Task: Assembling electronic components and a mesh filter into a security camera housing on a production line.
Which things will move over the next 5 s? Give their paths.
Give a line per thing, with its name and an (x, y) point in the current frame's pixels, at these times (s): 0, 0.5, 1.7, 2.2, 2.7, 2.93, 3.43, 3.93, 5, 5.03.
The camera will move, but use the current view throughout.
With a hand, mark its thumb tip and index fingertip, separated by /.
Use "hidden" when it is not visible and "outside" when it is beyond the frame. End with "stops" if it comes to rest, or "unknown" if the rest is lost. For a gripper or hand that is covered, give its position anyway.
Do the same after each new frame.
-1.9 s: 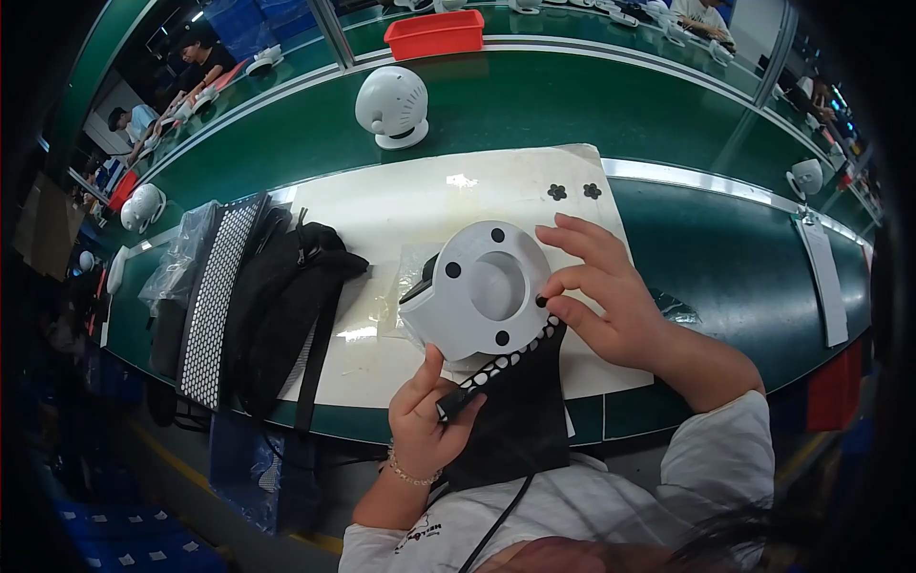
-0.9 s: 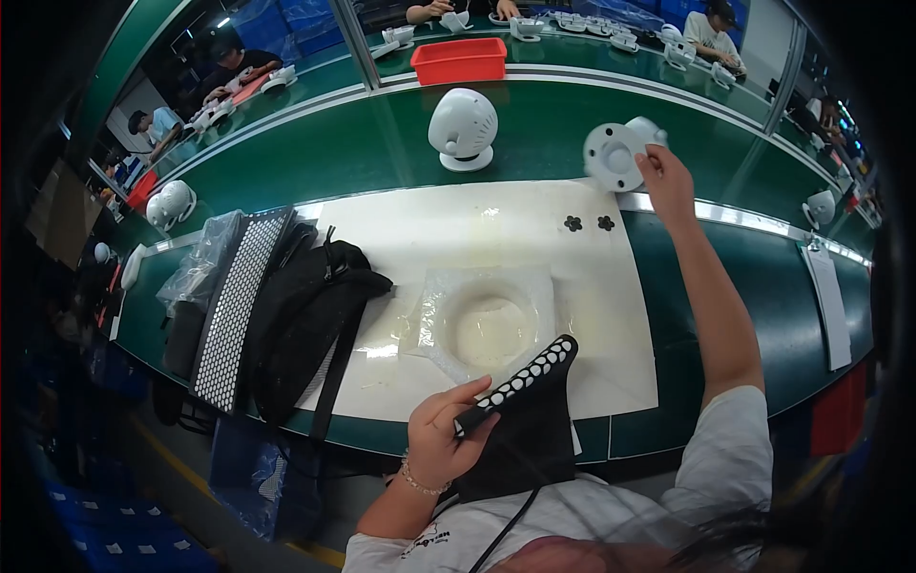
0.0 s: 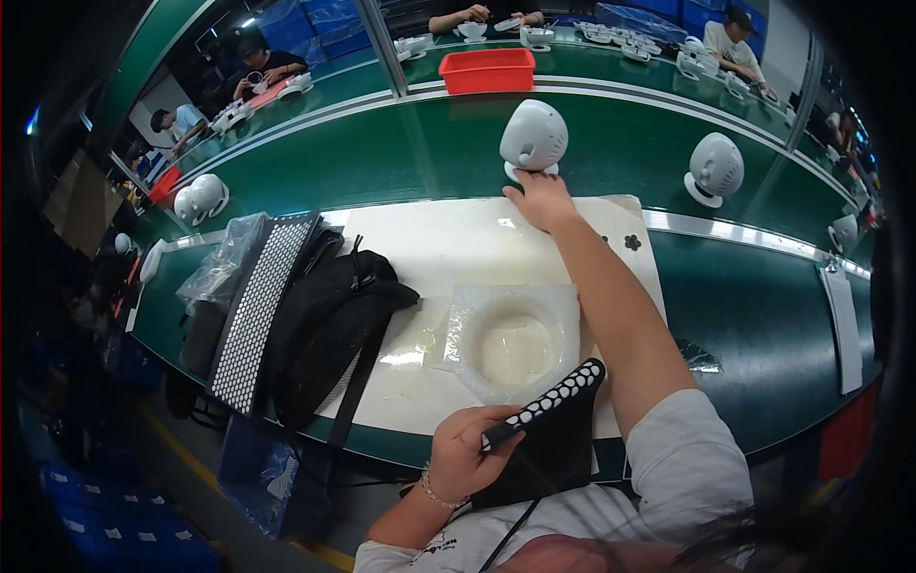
white round camera housing: (534, 140) (526, 218) (517, 331) (517, 331) (517, 331) (517, 331) (517, 328) (522, 340) (506, 346) (505, 346)
black sheet of adhesive pads: (544, 437) (542, 439) (540, 452) (539, 453) (538, 455) (537, 445) (546, 436) (546, 438) stops
left hand: (516, 435)/(505, 420) (519, 437)/(507, 419) (513, 435)/(488, 438) (511, 436)/(491, 441) (512, 441)/(506, 433) (513, 443)/(503, 432) (515, 424)/(503, 414) stops
right hand: (513, 191)/(519, 171) (586, 164)/(582, 173) (567, 412)/(572, 405) (567, 435)/(563, 433) (559, 434)/(548, 440) (574, 447)/(556, 452) (562, 272)/(547, 210) (575, 291)/(551, 235) (527, 314)/(500, 268) (528, 313)/(499, 268)

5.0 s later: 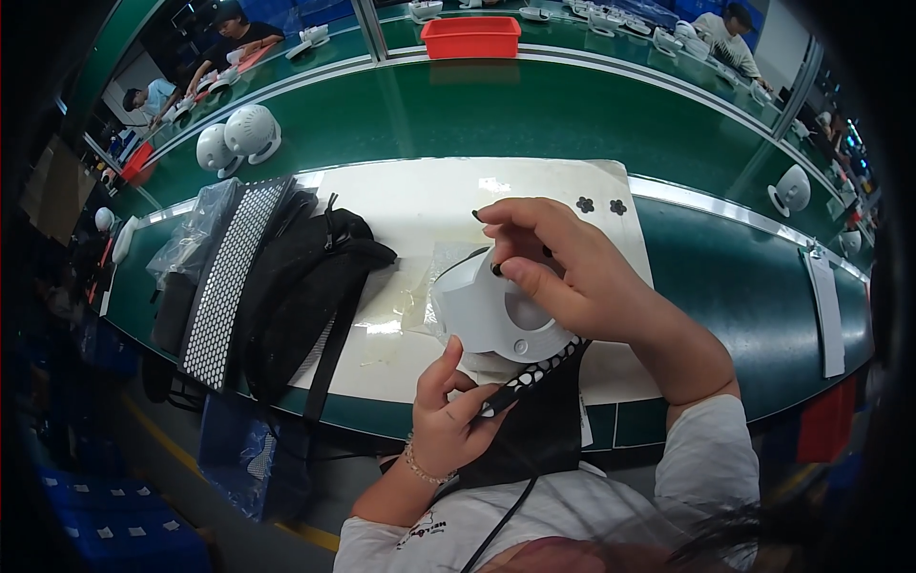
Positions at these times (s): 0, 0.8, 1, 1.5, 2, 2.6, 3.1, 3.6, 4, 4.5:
white round camera housing: (494, 305) (482, 305) (490, 308) (486, 306) (497, 302) (506, 299) (514, 297) (546, 293) (670, 126) (774, 173)
right hand: (520, 268)/(491, 219) (538, 302)/(509, 278) (544, 332)/(542, 320) (534, 349)/(532, 341) (540, 383)/(528, 350) (579, 328)/(579, 319) (582, 334)/(577, 317) (578, 298)/(558, 275) (652, 175)/(646, 161) (627, 187)/(628, 184)

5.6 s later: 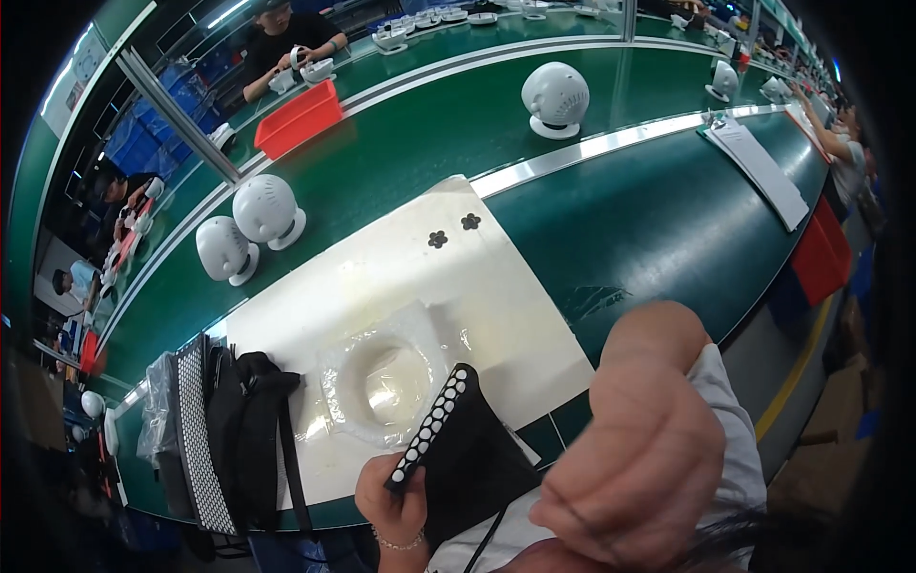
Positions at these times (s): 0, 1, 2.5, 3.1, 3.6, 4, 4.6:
white round camera housing: (268, 211) (268, 211) (353, 395) (349, 396) (349, 396) (349, 396) (356, 400)
black sheet of adhesive pads: (461, 451) (449, 419) (452, 462) (439, 476) (431, 492) (422, 486) (452, 453)
right hand: (526, 491)/(535, 487) (462, 494)/(449, 478) (366, 339)/(358, 305) (439, 473)/(430, 471) (430, 490)/(408, 498) (430, 479)/(402, 490) (373, 345)/(312, 318)

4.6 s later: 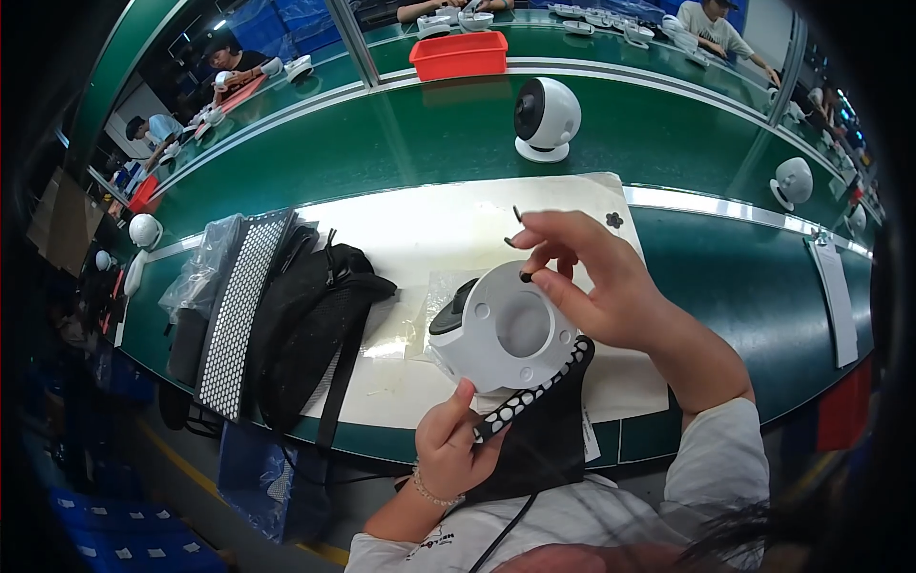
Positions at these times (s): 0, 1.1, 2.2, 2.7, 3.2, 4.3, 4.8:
white round camera housing: (501, 328) (482, 330) (498, 325) (501, 328) (512, 325) (648, 125) (648, 125)
white round camera housing: (547, 117) (547, 117) (547, 117) (547, 117) (547, 117) (547, 117) (715, 130)
black sheet of adhesive pads: (538, 421) (538, 431) (534, 444) (535, 426) (536, 425) (536, 422) (542, 418)
right hand: (548, 280)/(522, 223) (541, 326)/(495, 314) (542, 401)/(531, 384) (574, 334)/(576, 324) (582, 334)/(577, 314) (625, 170)/(629, 162) (675, 172)/(686, 161)

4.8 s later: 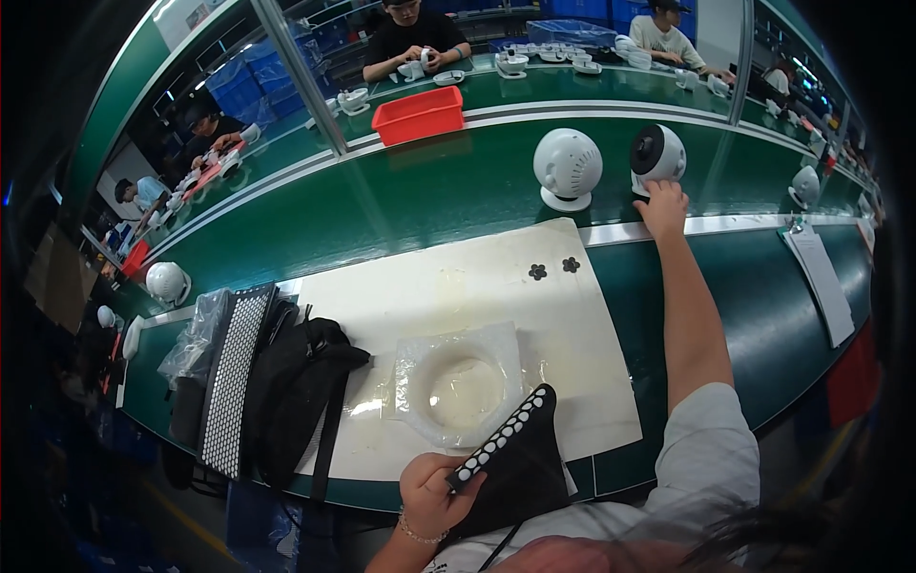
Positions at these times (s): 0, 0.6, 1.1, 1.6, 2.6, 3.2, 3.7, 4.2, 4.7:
white round camera housing: (657, 158) (383, 412) (436, 405) (465, 388) stops
black sheet of adhesive pads: (518, 463) (509, 471) (510, 478) (502, 485) (497, 483) (503, 483) (510, 482) stops
left hand: (483, 473)/(466, 465) (497, 477)/(473, 454) (482, 480)/(471, 460) (467, 483)/(443, 477) (462, 483)/(439, 477) (476, 487)/(457, 485) (481, 485)/(458, 478) (479, 477)/(459, 469) (481, 475)/(461, 469)
right hand: (638, 200)/(648, 186) (494, 286)/(494, 275) (466, 332)/(464, 336) (543, 455)/(536, 423) (548, 451)/(545, 454) (544, 437)/(533, 419) (528, 374)/(532, 272) (503, 348)/(482, 291) (491, 364)/(487, 305)

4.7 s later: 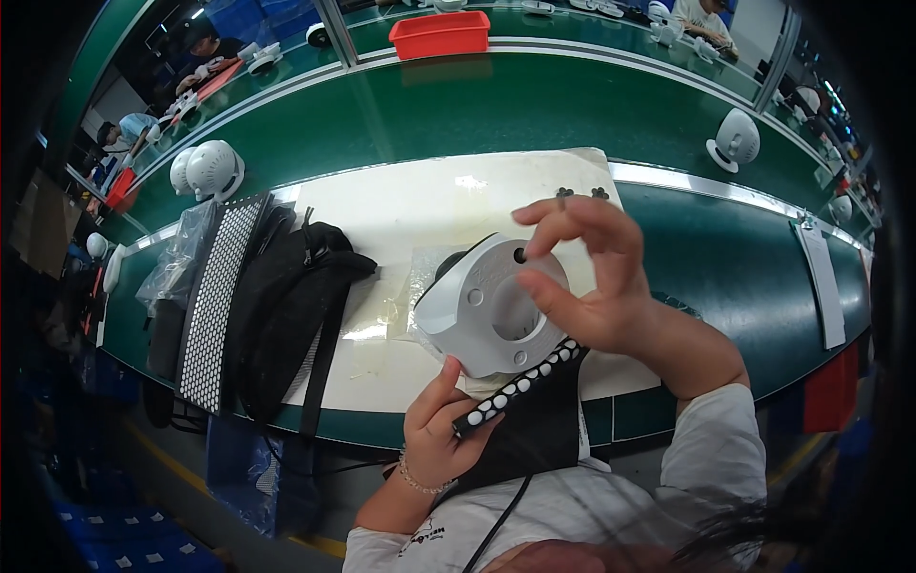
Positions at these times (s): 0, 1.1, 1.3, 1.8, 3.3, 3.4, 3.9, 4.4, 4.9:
right hand: (533, 277)/(559, 196) (531, 358)/(536, 350) (533, 361)/(532, 358) (542, 379)/(529, 358) (540, 364)/(540, 351) (544, 369)/(539, 352) (545, 395)/(548, 390) (567, 327)/(568, 317) (569, 329)/(569, 321)

